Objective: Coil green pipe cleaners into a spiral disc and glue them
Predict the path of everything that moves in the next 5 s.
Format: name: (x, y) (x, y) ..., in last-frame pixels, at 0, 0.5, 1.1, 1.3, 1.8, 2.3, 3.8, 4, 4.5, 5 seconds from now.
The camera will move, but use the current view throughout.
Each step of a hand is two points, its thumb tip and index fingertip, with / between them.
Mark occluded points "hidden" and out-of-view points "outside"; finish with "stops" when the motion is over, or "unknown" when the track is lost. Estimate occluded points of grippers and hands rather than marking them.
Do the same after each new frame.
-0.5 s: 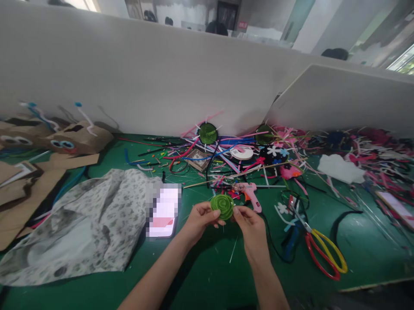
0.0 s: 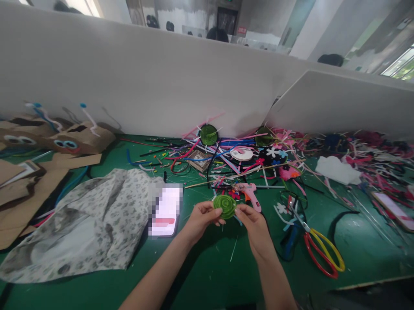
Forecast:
green pipe cleaner spiral disc: (224, 207) (234, 197) (230, 199) (230, 199) (230, 202) (265, 193) (242, 199) stops
left hand: (223, 210)/(221, 212) (229, 211)/(227, 209) (227, 212)/(228, 214) (227, 212)/(227, 216) (226, 211)/(225, 216) (200, 193)/(219, 193) stops
right hand: (235, 209)/(233, 209) (242, 206)/(238, 206) (235, 209)/(234, 208) (234, 210)/(233, 209) (231, 211)/(231, 210) (267, 204)/(266, 203) (248, 204)/(247, 203) stops

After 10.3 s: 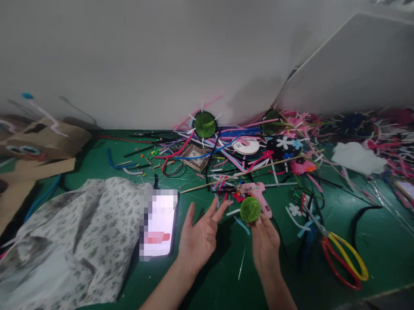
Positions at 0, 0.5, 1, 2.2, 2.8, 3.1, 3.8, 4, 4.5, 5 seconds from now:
green pipe cleaner spiral disc: (250, 210) (254, 207) (248, 212) (245, 242) (227, 243) (226, 241) (235, 260) (235, 261) (228, 247) (220, 234)
left hand: (197, 206)/(219, 198) (195, 205)/(218, 198) (220, 218)/(227, 210) (234, 267)/(247, 254) (225, 247)/(228, 237) (221, 236)/(220, 226) (234, 249)/(233, 238) (235, 251)/(233, 240) (226, 237)/(223, 229) (217, 226)/(214, 222)
right hand: (256, 217)/(254, 213) (261, 217)/(258, 213) (258, 225)/(252, 224) (257, 246)/(255, 252) (235, 244)/(231, 241) (240, 282)/(241, 274) (253, 262)/(249, 231) (251, 258)/(248, 232) (249, 236)/(248, 218) (252, 202)/(262, 198)

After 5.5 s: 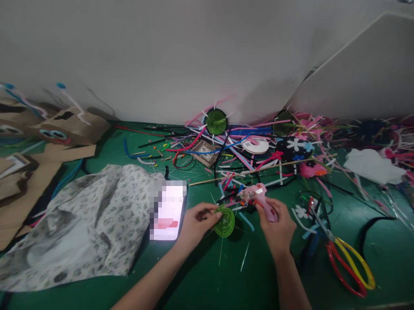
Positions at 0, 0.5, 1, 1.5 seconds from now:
green pipe cleaner spiral disc: (224, 222) (224, 222) (226, 225) (231, 237)
left hand: (221, 214)/(219, 210) (222, 214)/(219, 209) (225, 218)/(221, 212) (231, 231)/(228, 222)
right hand: (260, 205)/(267, 201) (268, 219)/(273, 208) (271, 218)/(268, 207) (256, 263)/(255, 246)

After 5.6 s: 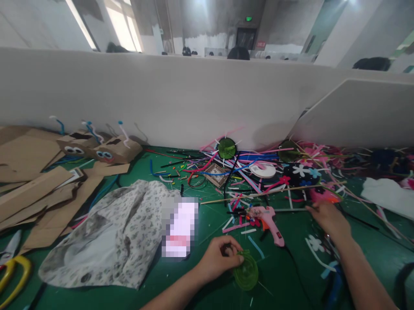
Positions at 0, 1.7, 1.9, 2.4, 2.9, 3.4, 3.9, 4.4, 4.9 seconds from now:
green pipe cleaner spiral disc: (246, 271) (244, 264) (240, 258) (240, 258) (241, 263) (241, 263) (241, 261) (240, 263) (243, 266)
left hand: (249, 262)/(242, 256) (245, 255)/(240, 248) (242, 250)/(239, 243) (242, 250)/(239, 242) (243, 254)/(241, 246) (243, 254)/(241, 247) (242, 251)/(239, 246) (242, 252)/(239, 247) (242, 255)/(241, 249)
right hand: (306, 206)/(312, 213) (295, 244)/(295, 237) (260, 241)/(257, 238) (252, 248)/(245, 245) (252, 249)/(242, 247) (249, 250)/(240, 245) (257, 244)/(256, 232) (250, 250)/(250, 235) (246, 250)/(251, 238)

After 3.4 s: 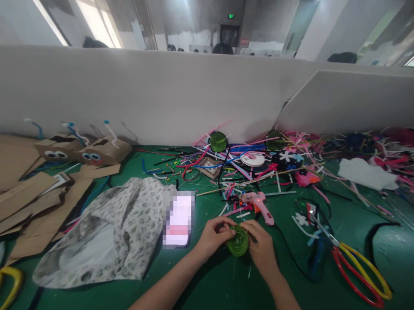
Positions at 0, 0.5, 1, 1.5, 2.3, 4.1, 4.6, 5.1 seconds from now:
right hand: (244, 229)/(235, 227) (250, 223)/(249, 214) (244, 228)/(244, 217) (241, 229)/(245, 219) (241, 228)/(249, 226) unknown

